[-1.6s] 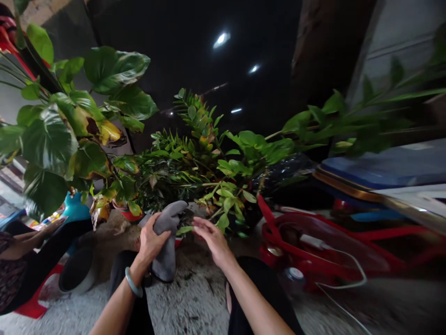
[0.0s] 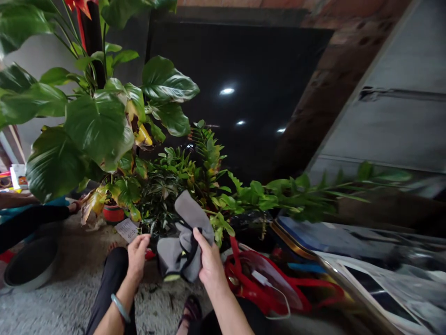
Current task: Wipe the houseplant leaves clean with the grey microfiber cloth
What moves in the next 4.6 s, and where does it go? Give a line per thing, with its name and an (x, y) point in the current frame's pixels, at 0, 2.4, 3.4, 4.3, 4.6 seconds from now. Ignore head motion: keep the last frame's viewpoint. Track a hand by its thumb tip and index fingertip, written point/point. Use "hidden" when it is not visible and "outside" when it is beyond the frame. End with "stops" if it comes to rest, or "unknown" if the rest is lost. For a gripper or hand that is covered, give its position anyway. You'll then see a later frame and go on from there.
grey microfiber cloth: (185, 240) (165, 243) (183, 253) (176, 242) (178, 223)
left hand: (150, 239)/(152, 238) (143, 218)/(140, 221) (148, 219)/(144, 222) stops
right hand: (192, 228)/(187, 226) (168, 237)/(166, 229) (189, 233)/(189, 230) (173, 235)/(173, 231) (175, 226)/(175, 220)

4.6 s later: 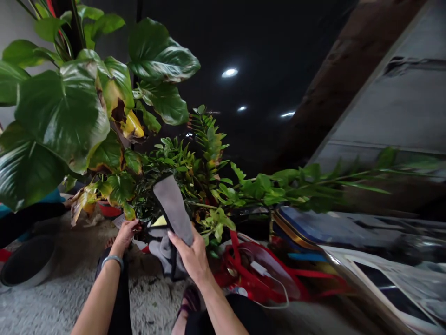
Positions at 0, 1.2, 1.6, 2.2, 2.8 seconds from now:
grey microfiber cloth: (172, 226) (150, 221) (155, 239) (165, 244) (174, 249)
right hand: (169, 230)/(169, 221) (152, 237)/(152, 222) (153, 244)/(151, 233) unknown

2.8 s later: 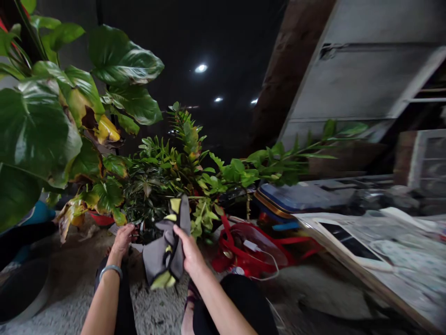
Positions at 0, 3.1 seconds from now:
grey microfiber cloth: (167, 247) (154, 224)
right hand: (173, 227)/(170, 229) (152, 234)/(153, 221)

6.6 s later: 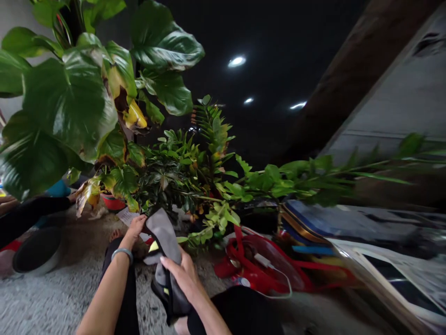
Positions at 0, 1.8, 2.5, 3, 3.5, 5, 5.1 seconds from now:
grey microfiber cloth: hidden (169, 267) (161, 239) (156, 237) (158, 240) (167, 235) (154, 264)
left hand: (151, 218)/(149, 223) (147, 218)/(147, 221) (140, 209)/(138, 211) (145, 214)/(142, 218) stops

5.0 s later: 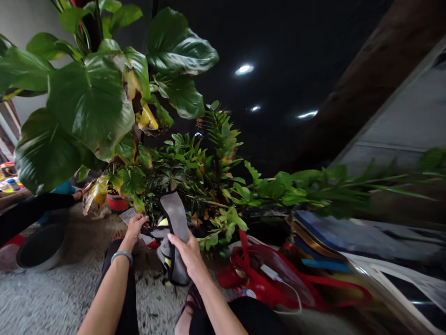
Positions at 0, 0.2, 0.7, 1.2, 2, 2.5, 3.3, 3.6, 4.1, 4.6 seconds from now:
grey microfiber cloth: (174, 237) (161, 266) (168, 268) (180, 267) (184, 252) (177, 241) (177, 255) (175, 252) (174, 281) (173, 270)
left hand: (150, 217)/(146, 222) (149, 217)/(146, 221) (151, 217)/(148, 217) (164, 219)/(163, 221) (162, 219)/(162, 217) (160, 220)/(159, 219) (180, 270)/(170, 241) (182, 272)/(174, 248) (175, 264)/(167, 250) (176, 246)/(164, 234)
right hand: (169, 235)/(171, 231) (159, 255)/(158, 247) (166, 263)/(166, 258) (180, 258)/(181, 252) (178, 245)/(178, 238) (173, 243)/(174, 235) (177, 267)/(181, 247) (174, 280)/(173, 249) (200, 214)/(199, 214) (193, 214)/(194, 219)

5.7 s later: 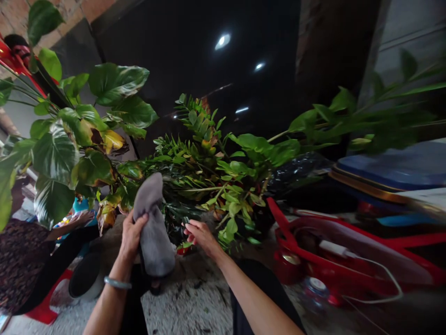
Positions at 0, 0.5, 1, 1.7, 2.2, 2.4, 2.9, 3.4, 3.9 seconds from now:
grey microfiber cloth: (154, 228) (159, 227) (152, 221) (158, 214) (170, 255) (174, 255) (171, 244) (172, 241) (172, 239)
left hand: (151, 216)/(149, 210) (156, 217)/(155, 208) (150, 206)/(144, 197) (158, 205)/(158, 205) (166, 232)/(159, 213) (172, 235)/(177, 225) (175, 230)/(168, 210) (177, 228)/(172, 209) (177, 229)/(173, 208)

